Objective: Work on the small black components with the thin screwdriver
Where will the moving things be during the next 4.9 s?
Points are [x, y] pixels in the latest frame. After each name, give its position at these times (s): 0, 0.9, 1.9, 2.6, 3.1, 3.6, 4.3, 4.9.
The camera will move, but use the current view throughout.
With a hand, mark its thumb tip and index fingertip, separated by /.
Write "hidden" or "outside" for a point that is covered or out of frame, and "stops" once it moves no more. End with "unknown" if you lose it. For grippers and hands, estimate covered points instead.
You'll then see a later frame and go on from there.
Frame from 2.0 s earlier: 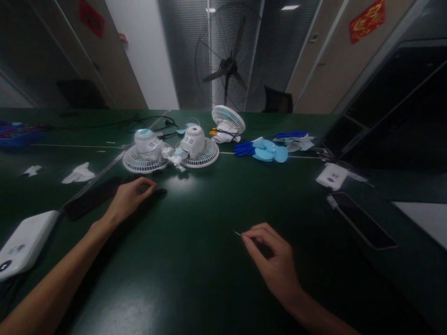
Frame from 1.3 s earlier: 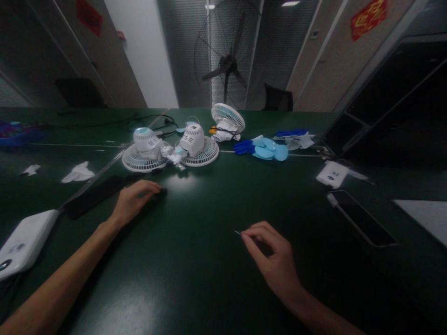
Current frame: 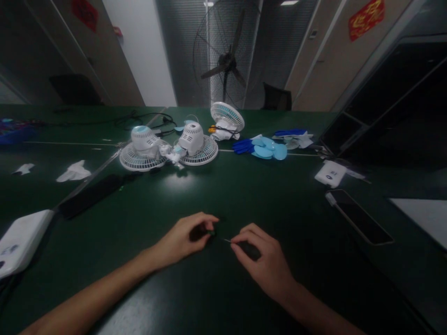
thin screwdriver with black handle: [243, 248] [239, 256] [238, 258] [239, 246] [235, 260] [235, 252] [243, 245] [243, 246]
small black component: [207, 233] [213, 246] [213, 245] [213, 243] [212, 242] [211, 242] [160, 184] [154, 184]
left hand: [205, 236]/[216, 222] [213, 255]/[228, 229] [209, 251]/[226, 225] [213, 257]/[227, 226] [213, 258]/[227, 224] [214, 256]/[227, 221] [160, 188]/[159, 185] [141, 187]/[142, 184]
right hand: [237, 243]/[233, 246] [233, 252]/[228, 256] [232, 253]/[227, 257] [235, 244]/[229, 247] [230, 255]/[223, 257] [232, 249]/[225, 249] [239, 242]/[233, 245] [238, 243]/[233, 246]

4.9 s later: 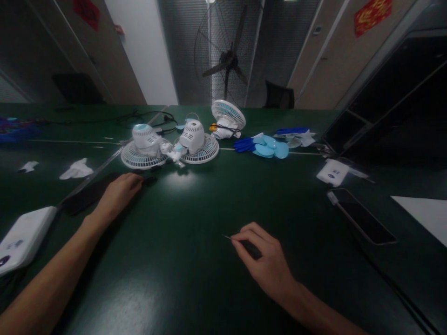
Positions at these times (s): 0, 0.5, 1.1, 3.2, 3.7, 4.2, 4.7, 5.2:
thin screwdriver with black handle: [243, 244] [243, 244] [242, 244] [242, 246] [242, 246] [242, 245] [243, 253] [245, 253]
small black component: [150, 181] [150, 181] [150, 181] [150, 181] [150, 181] [162, 184] [216, 240] [218, 242]
right hand: [238, 241]/[233, 244] [238, 242]/[232, 244] [238, 242]/[232, 245] [236, 243]/[231, 245] [237, 243]/[231, 245] [237, 242]/[231, 245] [239, 250]/[234, 252] [242, 250]/[237, 254]

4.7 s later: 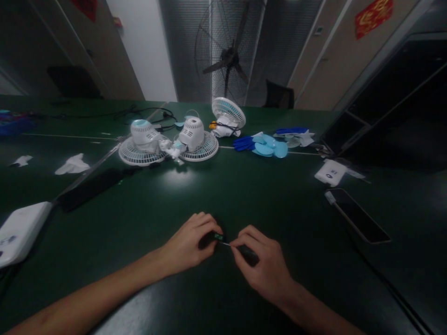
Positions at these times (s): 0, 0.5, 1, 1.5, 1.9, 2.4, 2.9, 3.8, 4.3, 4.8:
small black component: [216, 237] [218, 239] [217, 241] [216, 242] [214, 245] [208, 224] [156, 174] stops
left hand: [214, 244]/[223, 239] [220, 247]/[223, 242] [221, 248]/[222, 245] [221, 250]/[220, 246] [221, 255]/[220, 249] [197, 225]/[210, 223] [152, 180]/[153, 172] [149, 169]/[148, 165] [143, 170]/[144, 165] [144, 171]/[143, 166]

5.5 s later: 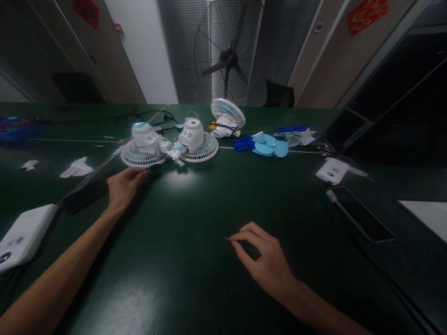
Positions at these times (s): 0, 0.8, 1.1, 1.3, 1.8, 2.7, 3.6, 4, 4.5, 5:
small black component: [154, 173] [155, 176] [155, 176] [156, 177] [172, 187] [217, 244] [173, 183] [150, 174] [153, 177] [152, 177]
left hand: [147, 174]/[146, 170] [152, 178]/[155, 175] [152, 179]/[157, 175] [152, 181]/[158, 176] [172, 191]/[175, 189] [217, 252]/[225, 246] [170, 188]/[175, 181] [148, 178]/[150, 173] [153, 182]/[152, 176] [153, 182]/[152, 177]

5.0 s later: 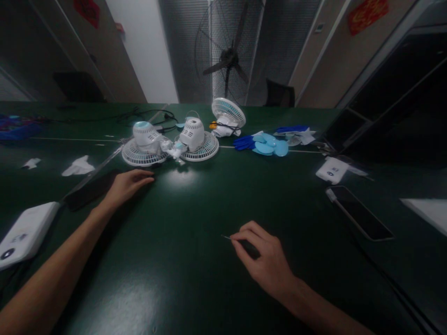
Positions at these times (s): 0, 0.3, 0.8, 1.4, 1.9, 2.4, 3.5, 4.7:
thin screwdriver with black handle: [242, 243] [242, 242] [240, 243] [239, 248] [235, 248] [237, 250] [242, 245] [241, 243]
small black component: [153, 176] [154, 176] [205, 223] [215, 238] [216, 242] [214, 240] [148, 176] [151, 176]
left hand: [154, 181]/[153, 175] [155, 179]/[155, 177] [203, 224]/[209, 222] [214, 246]/[223, 236] [221, 255]/[230, 238] [221, 253]/[228, 239] [145, 181]/[150, 175] [149, 178]/[150, 175]

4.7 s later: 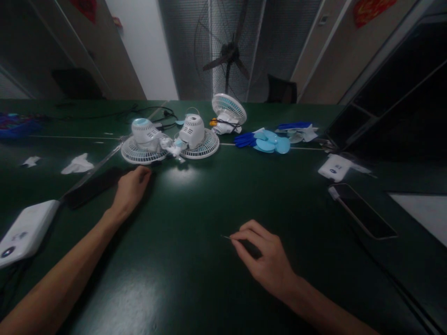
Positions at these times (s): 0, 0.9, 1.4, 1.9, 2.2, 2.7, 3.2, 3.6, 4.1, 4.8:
thin screwdriver with black handle: [242, 242] [242, 243] [242, 242] [241, 242] [241, 242] [241, 243] [240, 243] [242, 241] [245, 239] [254, 231]
small black component: [151, 174] [152, 174] [153, 175] [152, 175] [152, 175] [152, 174] [155, 176] [215, 231] [214, 231] [213, 211]
left hand: [149, 176]/[150, 173] [149, 177]/[152, 173] [151, 179]/[155, 174] [151, 178]/[154, 175] [153, 177]/[154, 177] [151, 174]/[150, 172] [157, 177]/[156, 175] [215, 233]/[223, 224] [214, 238]/[226, 223] [207, 223]/[220, 213]
right hand: [238, 241]/[231, 242] [237, 241]/[231, 242] [237, 242]/[230, 242] [237, 242]/[230, 242] [237, 241]/[230, 242] [237, 242]/[230, 243] [237, 241]/[230, 243] [238, 240]/[232, 241] [241, 237]/[235, 238] [249, 228]/[244, 229]

